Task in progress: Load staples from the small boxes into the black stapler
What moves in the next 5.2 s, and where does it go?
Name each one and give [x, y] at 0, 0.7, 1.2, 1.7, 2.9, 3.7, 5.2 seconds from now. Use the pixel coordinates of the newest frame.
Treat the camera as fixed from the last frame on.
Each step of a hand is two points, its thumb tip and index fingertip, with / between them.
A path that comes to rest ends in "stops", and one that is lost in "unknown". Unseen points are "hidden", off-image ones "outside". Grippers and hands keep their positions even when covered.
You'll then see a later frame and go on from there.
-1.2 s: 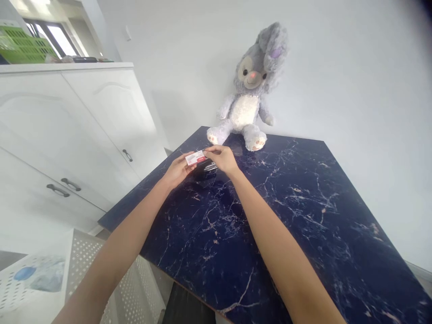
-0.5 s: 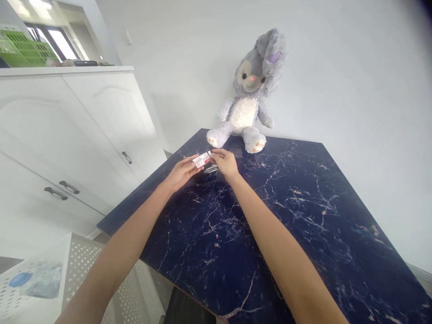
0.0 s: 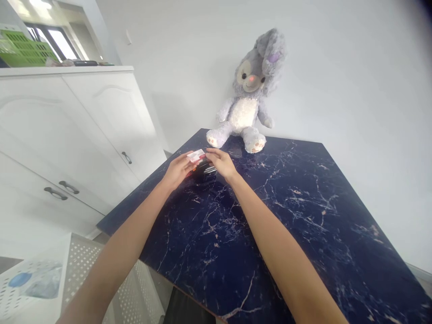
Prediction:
red and white staple box: [196, 157] [185, 168] [178, 166] stops
red and white staple box: hidden hidden [189, 172] hidden [181, 184] [184, 176] [184, 176]
left hand: [191, 157]/[193, 152] [190, 169]/[190, 166] [182, 166]/[176, 165] [201, 177]/[201, 162] [187, 183]/[187, 181] [260, 191]/[262, 194] [255, 191]/[260, 191]
right hand: [207, 155]/[205, 151] [222, 165]/[223, 159] [223, 166]/[223, 160] [216, 174]/[214, 162] [239, 194]/[231, 185] [261, 195]/[257, 184] [261, 193]/[257, 185]

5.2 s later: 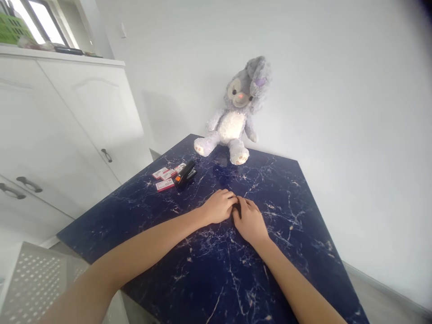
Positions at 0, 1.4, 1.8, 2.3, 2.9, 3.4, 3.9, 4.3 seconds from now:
black stapler with orange button: [186, 175] [192, 178] [225, 224] [237, 221] stops
red and white staple box: [165, 184] [173, 188] [195, 227] [197, 228] [197, 228] [201, 223] [204, 225] [204, 225]
red and white staple box: [169, 174] hidden hidden [215, 203] [217, 200] stops
small white box with black picture: [180, 167] hidden [225, 210] [233, 206] stops
left hand: [234, 203]/[239, 203] [193, 171]/[196, 169] [226, 212]/[233, 209] [218, 211]/[222, 210] [215, 209]/[222, 209] [199, 226]/[204, 219] [210, 211]/[216, 206] [213, 215]/[212, 215]
right hand: [239, 206]/[236, 197] [238, 207]/[234, 197] [233, 232]/[233, 210] [237, 228]/[245, 224] [252, 231]/[254, 229] [270, 219]/[268, 225] [269, 219]/[268, 225] [281, 217]/[277, 221]

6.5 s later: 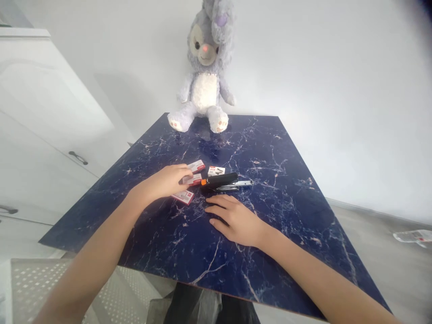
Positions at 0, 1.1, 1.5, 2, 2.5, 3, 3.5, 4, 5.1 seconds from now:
red and white staple box: [192, 180] [213, 190] [208, 183] [205, 188] [205, 184] [204, 176] [206, 177] [208, 181] [192, 202]
left hand: [190, 184]/[191, 184] [209, 185]/[208, 183] [204, 175]/[200, 174] [204, 177]/[202, 178] [203, 176]/[200, 175] [200, 168]/[197, 169] [200, 171]/[198, 170] [200, 172]/[201, 172] [203, 174]/[209, 173]
right hand: [213, 222]/[205, 213] [219, 203]/[222, 186] [226, 198]/[227, 183] [228, 205]/[223, 201] [235, 193]/[233, 192] [238, 195]/[238, 197] [228, 206]/[222, 205] [226, 206]/[223, 206] [224, 209]/[222, 208]

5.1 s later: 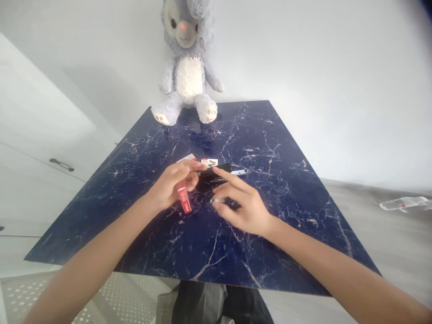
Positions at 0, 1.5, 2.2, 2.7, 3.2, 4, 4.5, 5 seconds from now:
red and white staple box: [184, 199] [213, 201] stops
left hand: [191, 168]/[199, 166] [204, 184]/[208, 172] [202, 181]/[204, 169] stops
right hand: [218, 203]/[215, 202] [251, 170]/[244, 167] [238, 177]/[235, 172] [238, 177]/[235, 173] [239, 179]/[236, 174] [237, 178]/[234, 173] [235, 175]/[237, 172] [234, 173]/[235, 170]

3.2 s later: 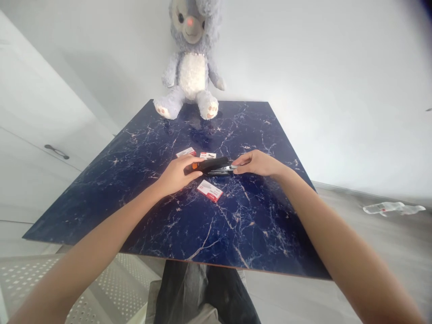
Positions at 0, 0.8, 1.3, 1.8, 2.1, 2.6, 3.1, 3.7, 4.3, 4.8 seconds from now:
left hand: [201, 173]/[204, 161] [200, 173]/[204, 161] [200, 173]/[205, 162] [200, 173]/[204, 162] [199, 173]/[204, 162] [199, 173]/[204, 162] [199, 173]/[204, 161] [200, 174]/[201, 152] [205, 175]/[203, 157] [188, 182]/[192, 164]
right hand: [235, 172]/[233, 168] [234, 171]/[232, 167] [232, 168]/[234, 166] [232, 166]/[232, 164] [232, 167]/[232, 166] [231, 169]/[231, 167] [231, 170]/[231, 167] [226, 178]/[230, 149] [224, 171]/[233, 143] [227, 170]/[228, 149]

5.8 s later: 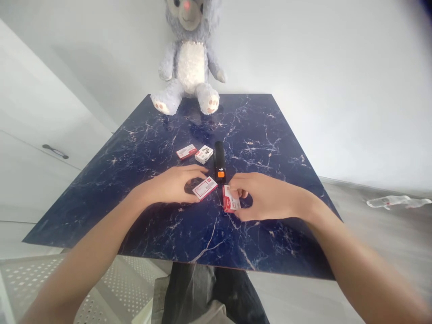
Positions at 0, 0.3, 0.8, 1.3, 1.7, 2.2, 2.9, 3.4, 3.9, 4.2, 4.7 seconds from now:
red and white staple box: [231, 199] [227, 189] [214, 182] [217, 174] [197, 177] [204, 173] [203, 173] [202, 175] [209, 177] stops
red and white staple box: [205, 188] [197, 181] [199, 178] [201, 174] [203, 178] [206, 183] [204, 181] [205, 184] stops
small white box with black picture: [204, 154] [204, 154] [204, 154] [204, 154] [204, 154] [204, 154] [204, 154] [204, 152] [206, 149] [201, 153] [207, 170]
left hand: [200, 199]/[210, 183] [201, 192]/[207, 168] [213, 186]/[220, 168] [194, 172]/[201, 162] [188, 170]/[200, 157] [204, 186]/[207, 155] [211, 188]/[212, 161] [206, 167]/[209, 151] [207, 157]/[209, 145] [200, 162]/[200, 135] [204, 169]/[203, 139]
right hand: [241, 212]/[240, 205] [238, 201]/[231, 190] [218, 194]/[212, 170] [218, 185]/[217, 166] [201, 186]/[195, 170] [219, 176]/[216, 163] stops

